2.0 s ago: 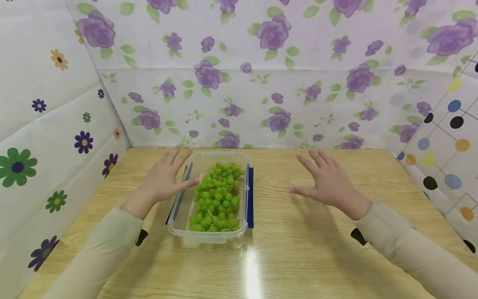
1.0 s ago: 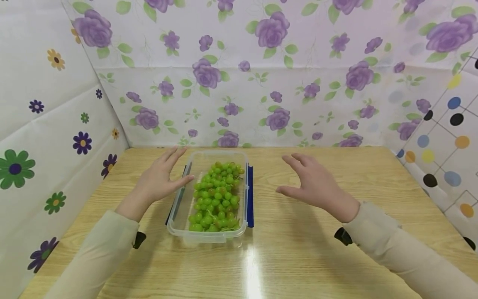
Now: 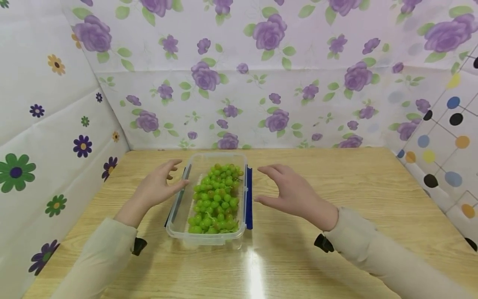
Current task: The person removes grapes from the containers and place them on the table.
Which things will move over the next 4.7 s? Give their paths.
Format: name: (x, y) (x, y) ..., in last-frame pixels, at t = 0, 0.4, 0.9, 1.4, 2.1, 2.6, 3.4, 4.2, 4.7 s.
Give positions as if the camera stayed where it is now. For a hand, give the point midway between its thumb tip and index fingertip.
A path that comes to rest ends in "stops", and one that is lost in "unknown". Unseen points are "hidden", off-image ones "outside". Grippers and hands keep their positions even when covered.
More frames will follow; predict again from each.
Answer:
right hand: (254, 183) (242, 187) (233, 192) (225, 197) (212, 205) (206, 211) (203, 219) (205, 224) (205, 225)

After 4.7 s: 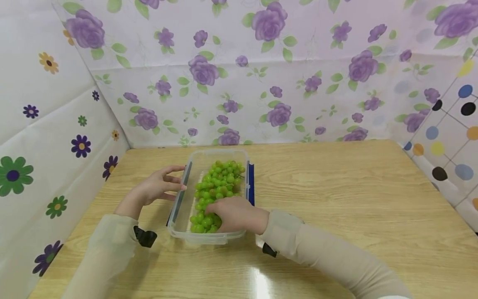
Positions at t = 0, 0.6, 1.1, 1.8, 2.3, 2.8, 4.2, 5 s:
bunch of green grapes: (212, 223) (212, 223) (212, 223) (212, 222) (213, 222) (212, 222) (212, 218) (215, 212)
right hand: (206, 224) (207, 226) (207, 226) (210, 224) (213, 224) (214, 223) (212, 214) (215, 206)

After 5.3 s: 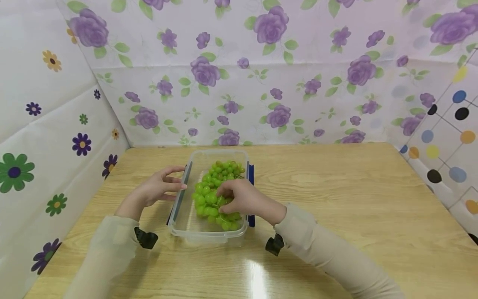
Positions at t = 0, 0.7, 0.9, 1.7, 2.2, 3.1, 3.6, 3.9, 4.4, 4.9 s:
bunch of green grapes: (217, 208) (218, 204) (218, 202) (218, 194) (223, 186) (234, 171) (243, 165) (249, 162) (258, 158) (263, 159)
right hand: (216, 203) (219, 200) (220, 198) (222, 190) (224, 183) (239, 169) (247, 162) (251, 160) (259, 156) (264, 156)

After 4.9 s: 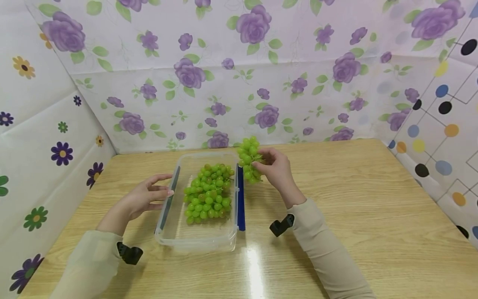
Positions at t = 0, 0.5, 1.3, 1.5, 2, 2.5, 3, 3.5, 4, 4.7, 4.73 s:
bunch of green grapes: (251, 160) (255, 163) (260, 165) (260, 168) (262, 170) (263, 171) (262, 173) stops
right hand: (252, 158) (256, 161) (259, 163) (259, 164) (259, 166) (257, 166) (257, 167) (256, 168) (256, 166) (251, 166) (251, 166)

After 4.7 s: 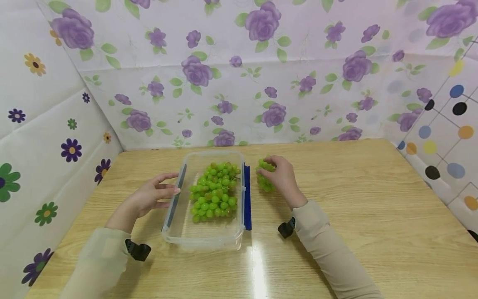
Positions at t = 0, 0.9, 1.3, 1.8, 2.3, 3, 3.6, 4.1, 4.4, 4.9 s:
right hand: (257, 165) (255, 164) (253, 167) (251, 171) (246, 174) (236, 177) (226, 182) (219, 185) (216, 188) (211, 192)

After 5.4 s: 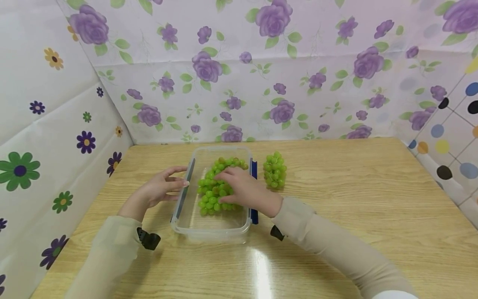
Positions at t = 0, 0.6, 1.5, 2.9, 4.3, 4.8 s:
right hand: (214, 190) (213, 195) (212, 197) (211, 202) stops

